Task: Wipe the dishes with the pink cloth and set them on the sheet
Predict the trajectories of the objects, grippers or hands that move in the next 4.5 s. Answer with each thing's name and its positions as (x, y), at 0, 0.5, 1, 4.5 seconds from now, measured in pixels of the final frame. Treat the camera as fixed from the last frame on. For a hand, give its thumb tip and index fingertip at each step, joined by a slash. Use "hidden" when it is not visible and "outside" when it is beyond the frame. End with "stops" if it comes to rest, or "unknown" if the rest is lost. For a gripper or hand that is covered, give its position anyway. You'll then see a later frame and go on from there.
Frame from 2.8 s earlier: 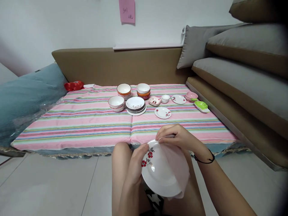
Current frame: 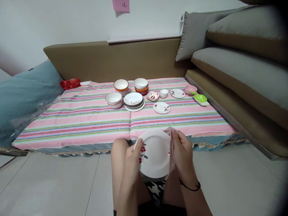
white plate with red flowers: (154, 154) (136, 154) (163, 173) (155, 152)
pink cloth: (171, 153) (170, 138) (182, 161) (176, 150)
left hand: (143, 138)/(148, 147) (125, 142)/(126, 139) (157, 156)/(153, 163) (143, 136)/(150, 138)
right hand: (173, 130)/(166, 132) (187, 127)/(172, 126) (168, 133)/(171, 143) (166, 141)/(163, 137)

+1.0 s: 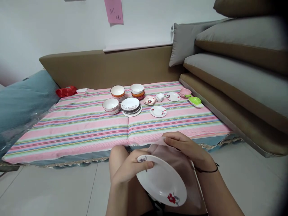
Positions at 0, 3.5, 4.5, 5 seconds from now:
white plate with red flowers: (162, 180) (154, 158) (151, 158) (151, 163)
pink cloth: (180, 166) (174, 155) (167, 157) (160, 158)
left hand: (155, 162)/(152, 169) (141, 143)/(148, 143) (139, 145)/(146, 144) (142, 146)/(150, 149)
right hand: (164, 138)/(169, 148) (165, 146)/(161, 142) (163, 151)/(160, 148) (157, 153)/(153, 148)

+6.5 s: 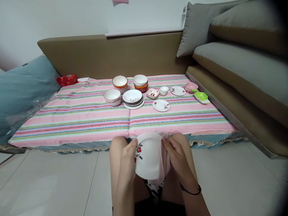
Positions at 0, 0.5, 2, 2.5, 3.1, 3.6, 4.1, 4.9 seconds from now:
white plate with red flowers: (151, 156) (151, 164) (153, 167) (153, 169) (155, 168) (156, 153) (152, 151) (150, 153)
pink cloth: (164, 163) (163, 164) (159, 158) (162, 165) (166, 168) (164, 155) (164, 151) (161, 151)
left hand: (137, 138)/(143, 144) (143, 142)/(148, 154) (143, 140)/(148, 153) (145, 141)/(147, 158) (147, 143)/(149, 148) (142, 138)/(151, 140) (136, 137)/(145, 141) (134, 139)/(144, 142)
right hand: (163, 139)/(160, 144) (157, 144)/(160, 152) (159, 141)/(155, 137) (150, 152)/(154, 154) (154, 149)/(158, 150) (168, 133)/(164, 141) (164, 138)/(160, 140) (162, 137)/(157, 135)

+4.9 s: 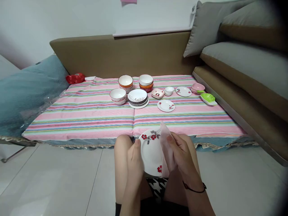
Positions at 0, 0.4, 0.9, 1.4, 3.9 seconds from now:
white plate with red flowers: (156, 152) (153, 146) (155, 171) (151, 146) (155, 154)
pink cloth: (166, 150) (165, 151) (168, 171) (164, 150) (167, 146)
left hand: (140, 137)/(149, 140) (136, 135)/(144, 137) (148, 146)/(156, 157) (134, 135)/(143, 135) (136, 135)/(145, 142)
right hand: (167, 136)/(162, 135) (167, 138)/(163, 130) (157, 145)/(156, 152) (167, 137)/(163, 128) (168, 138)/(161, 136)

